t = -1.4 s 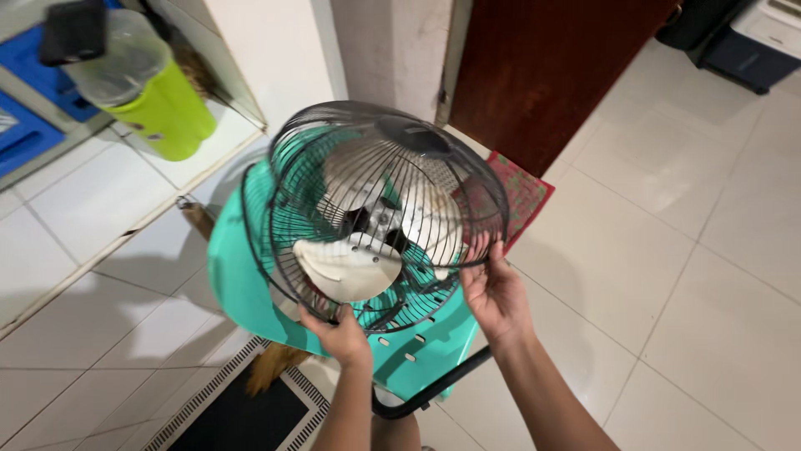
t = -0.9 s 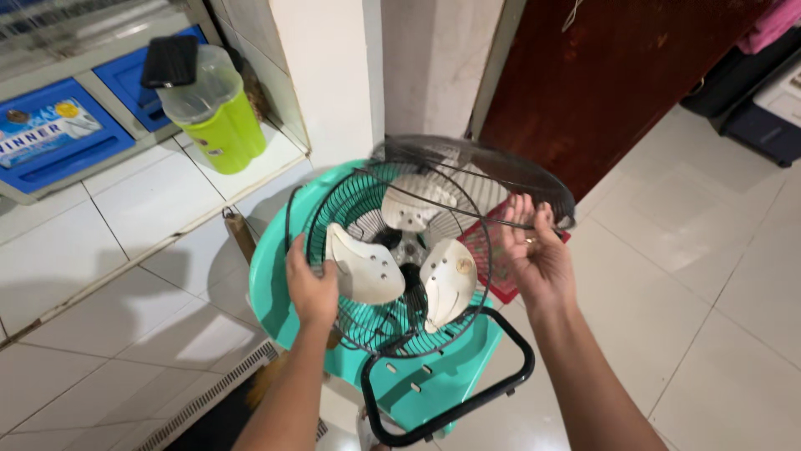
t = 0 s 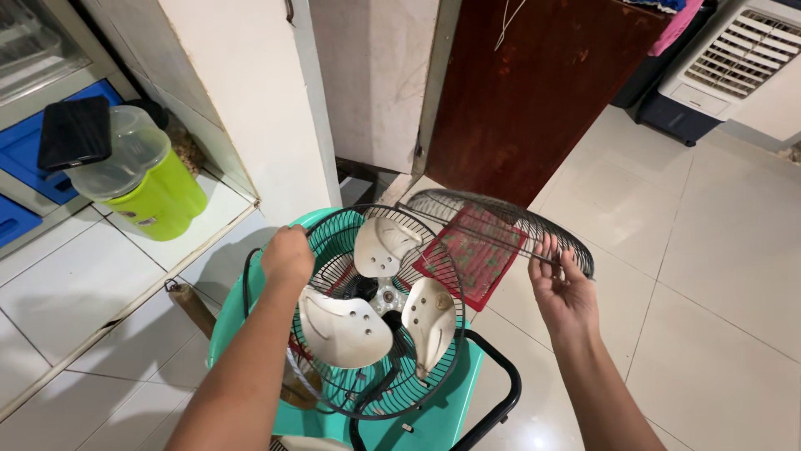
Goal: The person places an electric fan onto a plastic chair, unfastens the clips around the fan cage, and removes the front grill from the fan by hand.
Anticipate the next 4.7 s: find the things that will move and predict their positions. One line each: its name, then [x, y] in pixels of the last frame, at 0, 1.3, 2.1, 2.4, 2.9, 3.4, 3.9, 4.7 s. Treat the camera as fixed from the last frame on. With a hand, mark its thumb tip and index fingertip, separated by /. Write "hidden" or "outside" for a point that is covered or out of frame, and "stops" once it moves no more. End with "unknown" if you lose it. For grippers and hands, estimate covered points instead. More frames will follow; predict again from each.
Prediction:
black wire front fan grill: [498, 228] [574, 289] [585, 305] [566, 308] [542, 301] [520, 305] [656, 386] outside
black electric fan with white blades: [382, 304] [422, 333] [425, 342] [425, 352] [440, 385] [452, 401] [456, 406] [442, 371]
left hand: [301, 246]/[303, 232] [362, 274]/[352, 245] [372, 289]/[362, 255] [348, 313]/[359, 272] [384, 354]/[377, 324] [399, 401]/[399, 380] [417, 404]/[397, 344] outside/[409, 409]
right hand: [569, 254]/[565, 249] [648, 316]/[652, 314] [654, 333]/[658, 330] [627, 335]/[624, 326] [587, 315]/[592, 304] [581, 315]/[580, 307] [735, 411]/[740, 401] outside

